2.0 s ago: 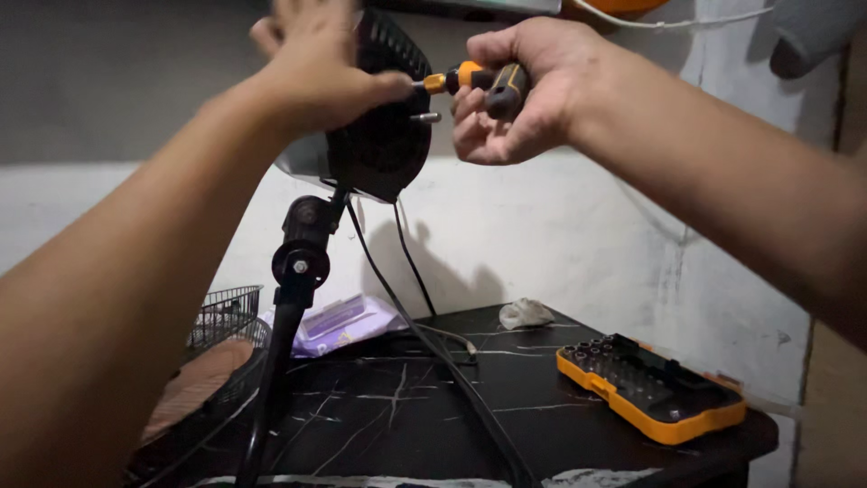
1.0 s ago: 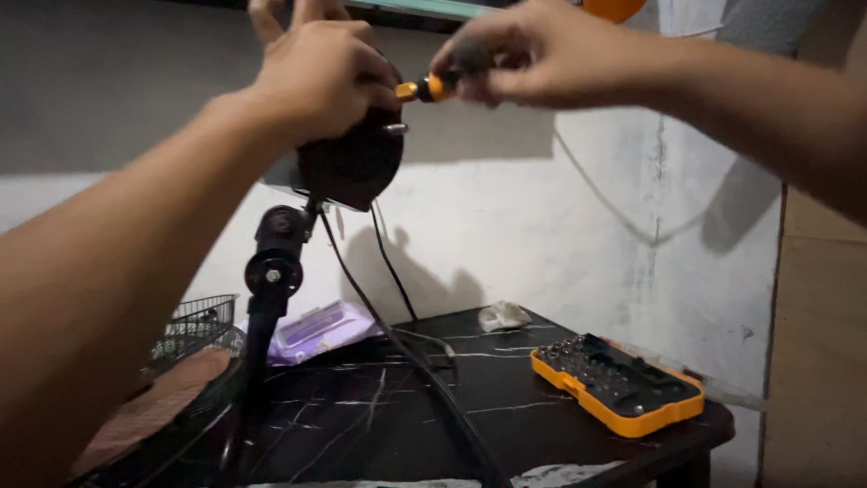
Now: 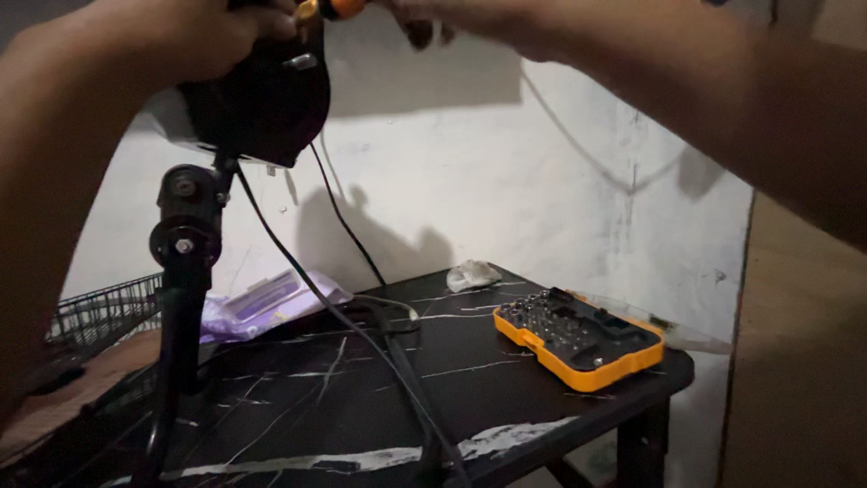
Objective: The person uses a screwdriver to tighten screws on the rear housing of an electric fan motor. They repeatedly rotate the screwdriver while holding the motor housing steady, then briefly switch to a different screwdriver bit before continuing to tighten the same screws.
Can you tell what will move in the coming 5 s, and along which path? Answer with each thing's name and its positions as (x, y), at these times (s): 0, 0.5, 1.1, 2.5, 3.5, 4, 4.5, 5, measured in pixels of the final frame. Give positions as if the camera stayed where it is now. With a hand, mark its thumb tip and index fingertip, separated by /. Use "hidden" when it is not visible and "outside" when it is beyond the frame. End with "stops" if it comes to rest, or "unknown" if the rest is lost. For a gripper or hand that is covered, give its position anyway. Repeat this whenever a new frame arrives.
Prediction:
black fan motor on tubular stand: (251, 102) (253, 113) (277, 116) (248, 94) (435, 3) (452, 31) (370, 27) (298, 64)
orange and black T-handle screwdriver: (345, 7) (355, 28) (361, 48) (438, 340) (434, 363) stops
left hand: (280, 27)/(286, 23) (295, 47)/(296, 32) (297, 53)/(300, 12) (269, 180)/(227, 177) (366, 107)/(366, 65) (375, 117)/(380, 75) (356, 125)/(326, 102) (308, 155)/(284, 167)
right hand: (404, 30)/(387, 30) outside/(368, 34) (366, 61)/(367, 53) (450, 337)/(439, 323) (575, 89)/(525, 114) (585, 101)/(529, 126) (494, 176)/(476, 181) (441, 340)/(455, 337)

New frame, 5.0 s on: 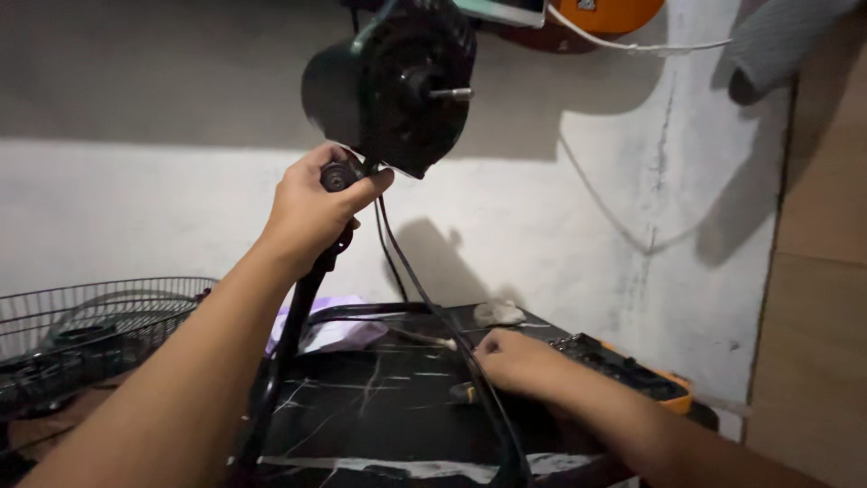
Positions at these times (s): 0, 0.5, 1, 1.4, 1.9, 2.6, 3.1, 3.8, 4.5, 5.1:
black fan motor on tubular stand: (393, 95) (413, 89) (417, 95) (407, 98) (412, 101) (402, 67) (395, 73) (426, 105) stops
orange and black T-handle screwdriver: (469, 390) (469, 390) (484, 377) (475, 376) (563, 358) (554, 112) (572, 127) (525, 57) (523, 54) (523, 50)
left hand: (388, 175)/(361, 183) (396, 174)/(372, 177) (397, 179)/(374, 184) (391, 178)/(370, 186) (392, 181)/(373, 186) (468, 50)/(477, 95) (434, 53)/(453, 55) outside/(437, 9) outside/(437, 24) outside/(438, 26)
right hand: (472, 362)/(483, 362) (509, 369)/(499, 360) (499, 413)/(504, 392) (480, 399)/(505, 388) (588, 360)/(604, 363) (635, 142)/(625, 116) (679, 69)/(579, 108) (505, 95)/(489, 63) (501, 91)/(487, 51) (508, 90)/(492, 49)

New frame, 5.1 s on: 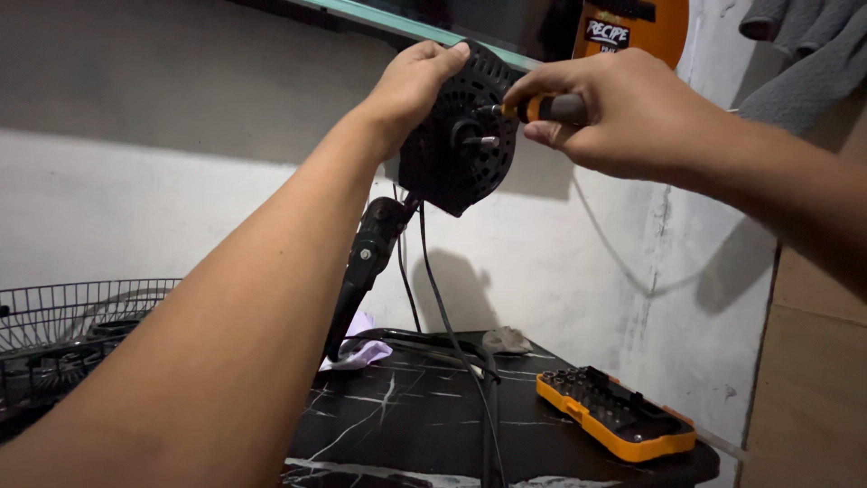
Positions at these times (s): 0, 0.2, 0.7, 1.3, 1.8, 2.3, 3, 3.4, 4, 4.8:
black fan motor on tubular stand: (454, 142) (454, 141) (450, 140) (448, 140) (451, 151) (455, 166) (450, 138) (443, 143) stops
orange and black T-handle screwdriver: (546, 108) (542, 111) (534, 113) (532, 120) (543, 117) (553, 120) (542, 114) (530, 125) (533, 109) (530, 137)
left hand: (465, 47)/(464, 74) (463, 45)/(464, 73) (462, 45)/(462, 71) (456, 49)/(456, 73) (468, 94)/(437, 29) (502, 131)/(511, 107) (459, 33)/(456, 5) (443, 44)/(465, 42) (440, 43)/(460, 39) (448, 48)/(462, 55)
right hand: (527, 137)/(515, 101) (531, 140)/(513, 104) (510, 142)/(504, 103) (510, 78)/(518, 95) (542, 80)/(546, 91) (522, 97)/(535, 83) (525, 99)/(528, 95) (521, 101)/(528, 108) (523, 85)/(510, 114) (520, 136)/(514, 113)

